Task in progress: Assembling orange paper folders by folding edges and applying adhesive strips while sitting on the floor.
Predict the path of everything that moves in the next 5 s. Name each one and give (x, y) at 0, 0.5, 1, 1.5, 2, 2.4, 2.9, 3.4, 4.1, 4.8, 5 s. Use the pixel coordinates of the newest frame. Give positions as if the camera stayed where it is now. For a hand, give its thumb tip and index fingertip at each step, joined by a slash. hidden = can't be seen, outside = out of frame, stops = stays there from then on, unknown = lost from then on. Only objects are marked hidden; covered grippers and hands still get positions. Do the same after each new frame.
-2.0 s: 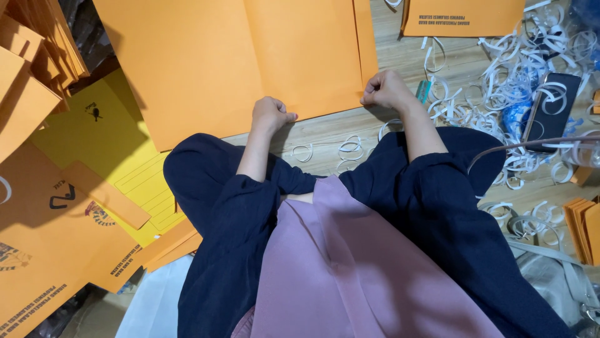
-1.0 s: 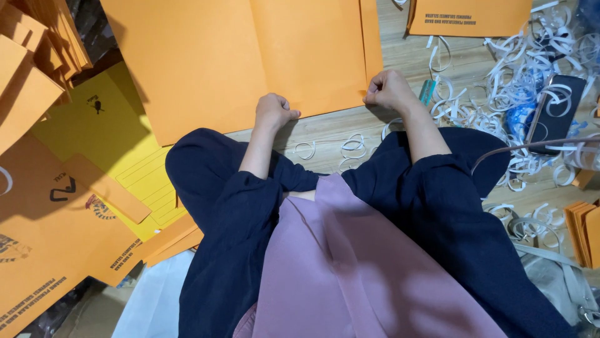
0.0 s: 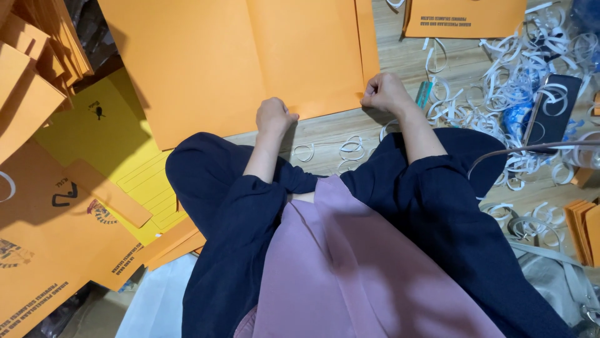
orange printed folder: (255, 56) (255, 46) (255, 48) (255, 48) (255, 48) (255, 48) (255, 48) (255, 48) (255, 48) (274, 85) (296, 59)
small green staple box: (424, 94) (424, 94) (417, 75) (361, 98) (313, 117) (319, 116) (361, 92) outside outside (413, 74) (436, 103)
left hand: (295, 119)/(287, 119) (326, 120)/(332, 109) (325, 121)/(333, 113) (305, 115)/(303, 110) (302, 109)/(304, 107) (302, 112)/(303, 108) (306, 128)/(304, 126) (293, 18)/outside (292, 23)/outside (194, 128)/(168, 126) (207, 83)/(192, 81)
right hand: (364, 103)/(369, 100) (380, 90)/(391, 85) (412, 88)/(419, 71) (360, 109)/(363, 93) (322, 126)/(315, 115) (326, 123)/(322, 111) (358, 103)/(364, 85) outside outside (426, 76)/(433, 77) (394, 86)/(410, 82)

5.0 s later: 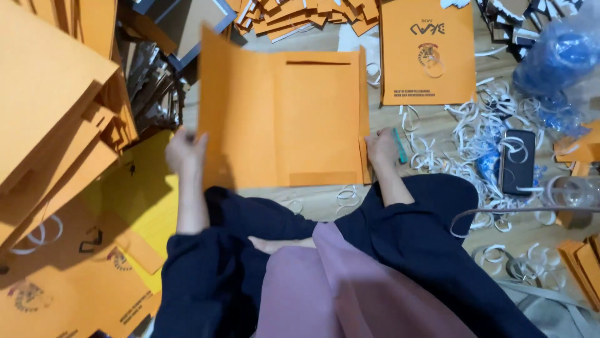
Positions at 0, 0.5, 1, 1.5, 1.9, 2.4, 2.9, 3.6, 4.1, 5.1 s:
orange printed folder: (279, 118) (320, 121) (311, 90) outside outside outside outside outside outside hidden
left hand: (206, 138)/(194, 137) (282, 152)/(255, 145) (268, 132)/(259, 122) outside outside outside outside (42, 121)/outside (44, 111)/outside (242, 153)/(224, 125)
right hand: (365, 136)/(377, 133) (368, 138)/(368, 140) (363, 121)/(358, 120) (124, 35)/(118, 16) (88, 91)/(99, 50) (94, 111)/(102, 86) (59, 138)/(61, 112) (350, 91)/(356, 78) (408, 113)/(422, 99) (442, 111)/(472, 107)

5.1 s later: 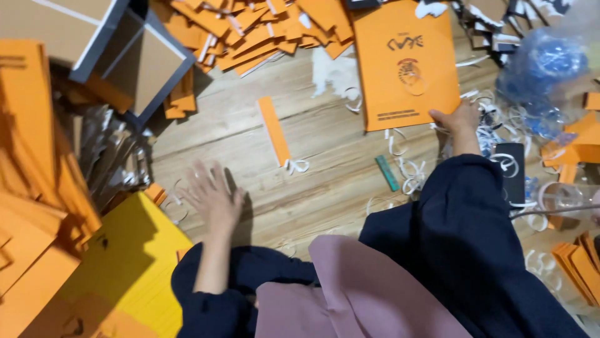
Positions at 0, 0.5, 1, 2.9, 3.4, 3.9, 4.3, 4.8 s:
orange printed folder: (408, 66) (404, 66) (402, 64) hidden (290, 129) (271, 121) (365, 99) (355, 106)
orange adhesive paper strip: (274, 131) (274, 131) (274, 131) (274, 131) (250, 134) (225, 138) (204, 140) (175, 175)
left hand: (239, 190)/(215, 165) (277, 187)/(253, 167) (299, 185)/(273, 163) (269, 178)/(253, 169) (263, 165)/(240, 164) (220, 176)/(216, 168) (237, 163)/(219, 142) (216, 179)/(196, 175)
right hand: (433, 113)/(461, 104) (444, 109)/(467, 102) (425, 114)/(461, 109) unknown

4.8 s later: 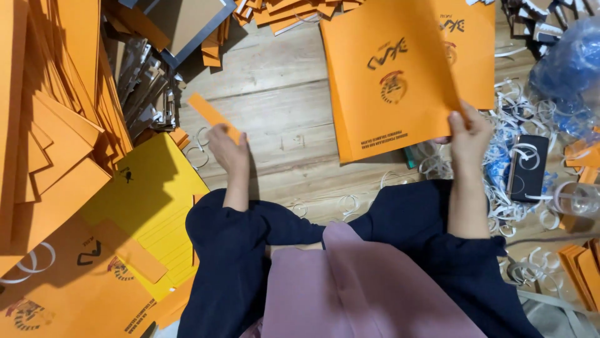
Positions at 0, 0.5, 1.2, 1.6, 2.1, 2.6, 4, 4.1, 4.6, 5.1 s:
orange printed folder: (392, 77) (363, 89) (296, 108) (337, 89) (346, 81) (351, 78) (349, 94) stops
orange adhesive paper strip: (215, 117) (218, 133) (218, 133) (218, 133) (218, 133) (218, 133) (307, 147) (311, 155) (313, 168) (301, 161)
left hand: (244, 135)/(227, 129) (272, 131)/(263, 135) (272, 149)/(263, 129) (244, 142)/(230, 112) (289, 136)/(261, 116) (272, 128)/(267, 105) (303, 155)/(295, 133) (296, 154)/(265, 124) (282, 161)/(279, 163) (277, 157)/(278, 162)
right hand: (455, 112)/(459, 99) (434, 127)/(439, 117) (328, 150)/(324, 137) (461, 89)/(459, 80) (463, 96)/(470, 84) (323, 120)/(329, 94) (317, 160)/(315, 163) (326, 165)/(325, 168) (340, 159)/(338, 155) (282, 173)/(283, 173)

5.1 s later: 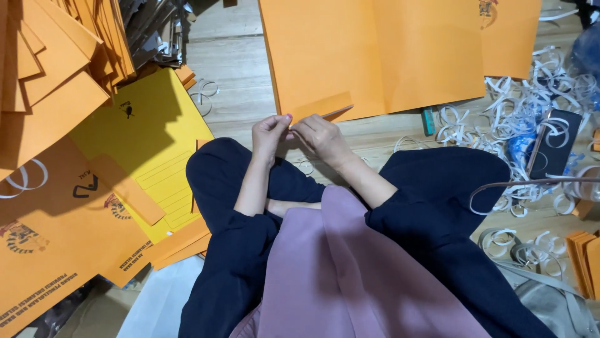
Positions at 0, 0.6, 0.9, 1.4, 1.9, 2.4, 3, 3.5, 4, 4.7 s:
orange adhesive paper strip: (321, 108) (317, 106) (316, 106) (317, 107) (317, 106) (316, 106) (319, 107) (335, 103) (336, 102) (328, 108)
right hand: (294, 129)/(295, 129) (294, 124)/(298, 126) (294, 125)/(301, 127) (294, 127)/(301, 128) (294, 126)/(300, 127) (294, 126)/(298, 126) (296, 128)/(300, 129) (306, 126)/(309, 127) stops

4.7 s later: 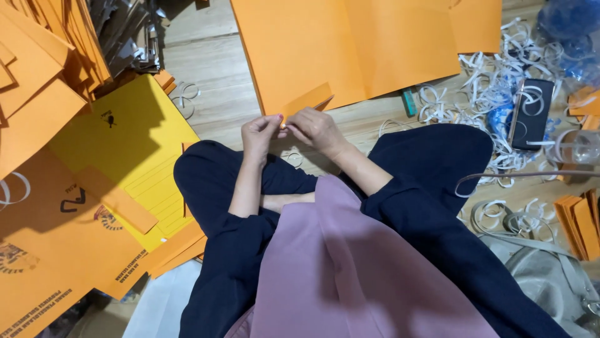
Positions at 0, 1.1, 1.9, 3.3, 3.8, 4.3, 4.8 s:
orange adhesive paper strip: (307, 101) (306, 93) (241, 69) (195, 61) stops
white tape backing strip: (283, 126) (284, 122) (434, 35) hidden hidden hidden hidden
left hand: (279, 116)/(279, 119) (278, 114)/(280, 117) (209, 102)/(211, 98) (251, 99)/(251, 96) (275, 120)/(275, 121) (275, 119)/(277, 122) (285, 122)/(286, 124)
right hand: (290, 125)/(290, 123) (290, 122)/(289, 118) (466, 44)/(465, 44) (337, 104)/(343, 99) (298, 108)/(295, 101) (306, 98)/(304, 94) (294, 125)/(294, 124)

